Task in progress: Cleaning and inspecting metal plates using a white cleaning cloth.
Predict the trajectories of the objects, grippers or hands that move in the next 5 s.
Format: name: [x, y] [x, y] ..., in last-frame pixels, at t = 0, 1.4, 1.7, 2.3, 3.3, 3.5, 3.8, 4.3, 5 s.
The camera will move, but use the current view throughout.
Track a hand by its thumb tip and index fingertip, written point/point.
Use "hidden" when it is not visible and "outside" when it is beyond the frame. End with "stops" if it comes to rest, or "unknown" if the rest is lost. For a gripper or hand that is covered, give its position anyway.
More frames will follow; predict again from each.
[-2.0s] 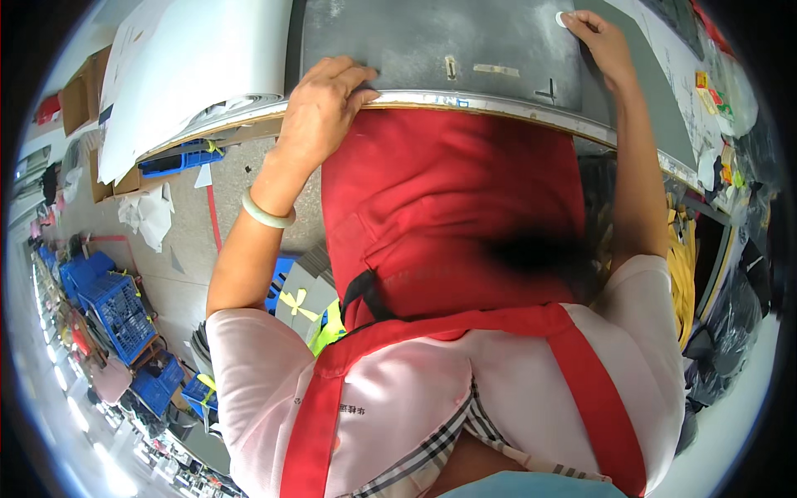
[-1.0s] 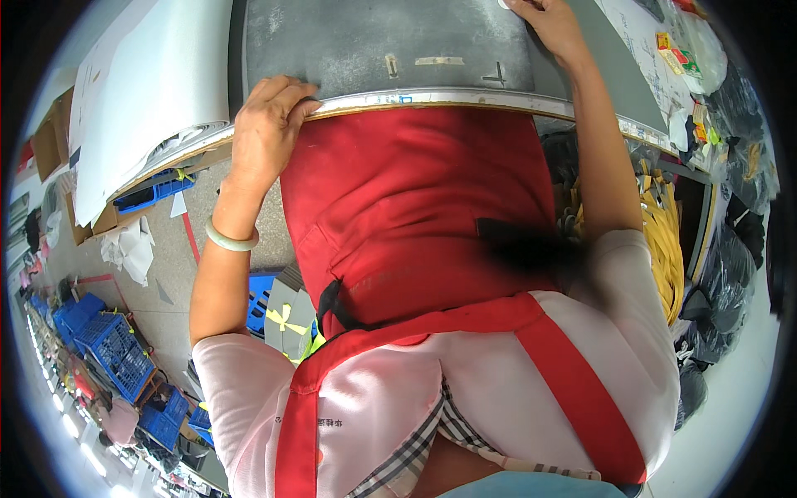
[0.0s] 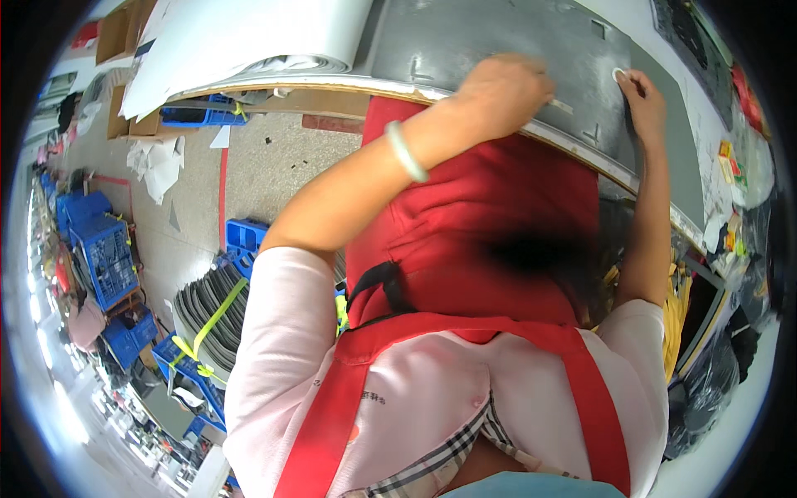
small white chalk disc: [618, 75] [581, 127] [598, 126] [605, 60] [597, 27] [577, 0] outside outside outside
left hand: [550, 98]/[544, 92] [544, 78]/[548, 61] [545, 78]/[549, 60] [541, 80]/[551, 65] [538, 81]/[551, 65] [540, 85]/[553, 67] [541, 89]/[553, 68] [550, 87]/[553, 72] [552, 84]/[552, 64]
right hand: [615, 74]/[618, 78] [585, 128]/[588, 124] [595, 126]/[599, 125] [606, 59]/[606, 57] [599, 25]/[603, 27] outside/[578, 4] outside outside outside

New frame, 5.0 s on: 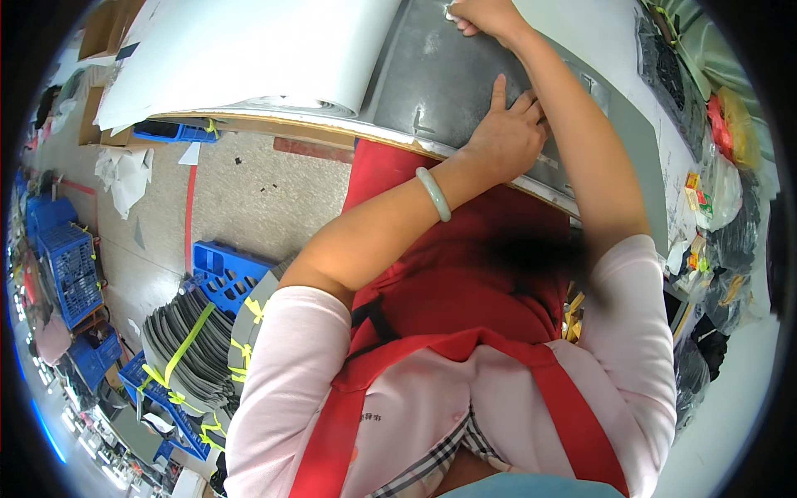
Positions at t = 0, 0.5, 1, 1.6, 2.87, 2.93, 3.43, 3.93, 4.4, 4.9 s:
gray slotted template plate: [492, 77] [492, 77] [492, 77] [492, 77] [530, 72] [524, 72] [522, 79] [521, 79] [553, 30] [603, 66]
small white chalk disc: [450, 14] [433, 115] [429, 104] [438, 108] [634, 111] [624, 106] [619, 107] [617, 107] [663, 93] [699, 159]
large gray sheet with white backing: [629, 143] [629, 143] [629, 143] [629, 143] [629, 143] [629, 143] [629, 143] [629, 143] [477, 109] [350, 9]
left hand: [542, 138]/[544, 118] [540, 145]/[551, 123] [542, 143]/[551, 121] [532, 135]/[542, 115] [487, 158]/[499, 135] [476, 153]/[485, 129] [471, 146]/[475, 131] [473, 145]/[475, 132] [616, 174]/[629, 160] outside
right hand: [451, 5]/[454, 10] [429, 105]/[436, 106] [429, 113]/[428, 102] [445, 109]/[451, 105] [631, 108]/[624, 99] [632, 112]/[625, 102] [623, 109]/[616, 100] [622, 109]/[615, 101] [663, 97]/[654, 81] [699, 162]/[690, 141]

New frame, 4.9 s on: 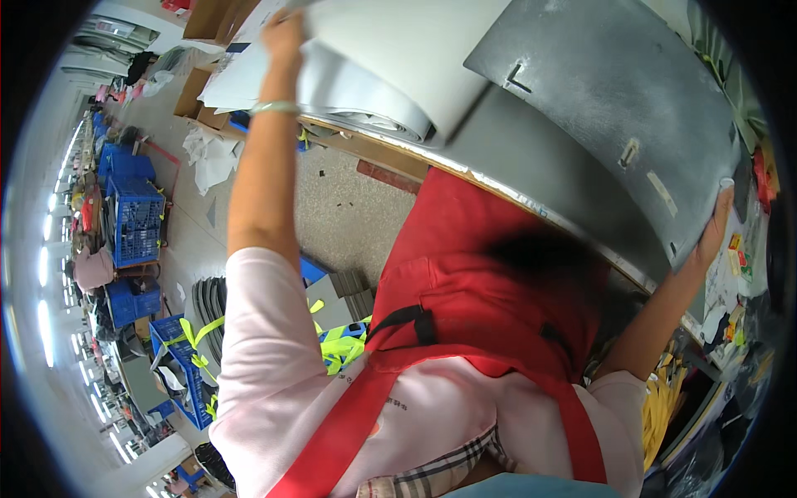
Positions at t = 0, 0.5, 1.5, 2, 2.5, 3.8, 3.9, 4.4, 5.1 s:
gray slotted template plate: [629, 97] [569, 107] [548, 128] [549, 129] [548, 129] [551, 127] [551, 128] [549, 128] [545, 137]
small white chalk disc: [726, 184] [655, 132] hidden hidden [632, 139] [633, 137] [632, 136] [631, 139] hidden
large gray sheet with white backing: [398, 50] [386, 83] stops
left hand: [302, 8]/[295, 10] [356, 75]/[360, 57] [501, 182]/[512, 166] [478, 167]/[484, 158] [469, 177]/[479, 162] [456, 168]/[465, 158] [456, 173]/[468, 160] [547, 209]/[555, 197] [454, 158]/[457, 150]
right hand: [726, 187]/[717, 167] [661, 135]/[652, 128] [635, 137]/[633, 138] [638, 139]/[635, 140] [637, 141]/[634, 142] [637, 140]/[634, 136] [637, 141]/[634, 142] stops

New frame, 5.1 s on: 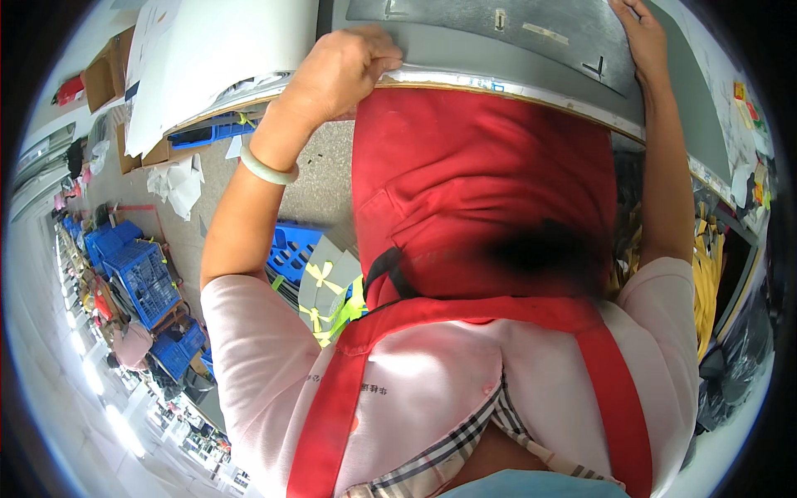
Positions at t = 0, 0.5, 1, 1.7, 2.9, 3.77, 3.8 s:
gray slotted template plate: [501, 11] [500, 6] [492, 15] [501, 15] [505, 17] outside outside
left hand: [390, 60]/[392, 52] [534, 87]/[541, 77] [449, 74]/[447, 61] [438, 73]/[437, 64] [466, 70]/[469, 65] [582, 92]/[593, 85] [584, 93]/[596, 87]
right hand: outside/[610, 2] outside/[608, 1] outside outside/[607, 0] outside/[607, 1] outside outside

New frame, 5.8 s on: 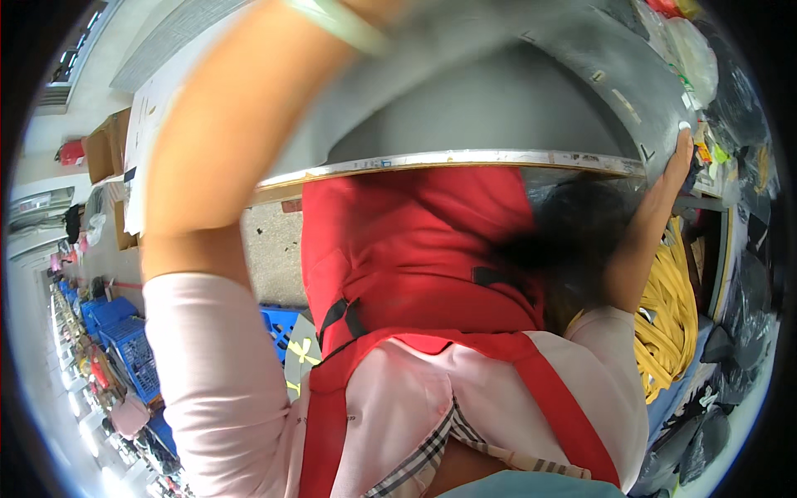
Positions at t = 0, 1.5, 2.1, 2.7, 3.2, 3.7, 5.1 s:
gray slotted template plate: [585, 44] [430, 82] [430, 82] [430, 82] [430, 82] [430, 82] [440, 82]
small white chalk disc: [684, 127] [466, 164] [428, 201] [411, 206] [401, 208] [409, 196] [539, 115]
left hand: [629, 7]/outside [442, 173]/[454, 156] [431, 216]/[442, 197] [415, 223]/[420, 200] [404, 227]/[407, 198] [320, 170]/[362, 175] [348, 139]/[361, 153]
right hand: [686, 134]/[681, 127] [484, 167]/[476, 161] [446, 193]/[445, 202] [428, 197]/[424, 205] [420, 203]/[417, 210] [427, 198]/[414, 197] [540, 115]/[544, 112]

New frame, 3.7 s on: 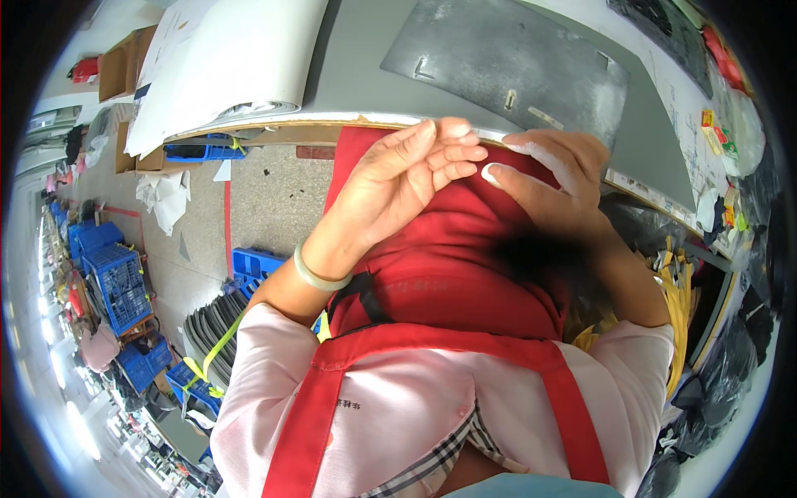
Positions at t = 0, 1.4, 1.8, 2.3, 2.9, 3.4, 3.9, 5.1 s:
gray slotted template plate: [518, 60] [519, 66] [517, 69] [494, 71] [472, 70] [458, 68] [457, 69] [447, 63]
small white chalk disc: [489, 173] [611, 132] [619, 130] [613, 107] [595, 96] [584, 92] [582, 92] [558, 92]
left hand: [400, 115]/[453, 135] [430, 90]/[437, 111] [418, 92]/[418, 77] [404, 103]/[397, 96] [389, 111]/[378, 99] [373, 112]/[364, 96] [373, 112]/[362, 99] [389, 98]/[379, 84]
right hand: [505, 180]/[498, 175] [612, 133]/[615, 131] [622, 128]/[622, 127] [616, 105]/[613, 102] [604, 95]/[600, 91] [590, 91]/[587, 87] [586, 92]/[584, 88] [564, 96]/[567, 94]

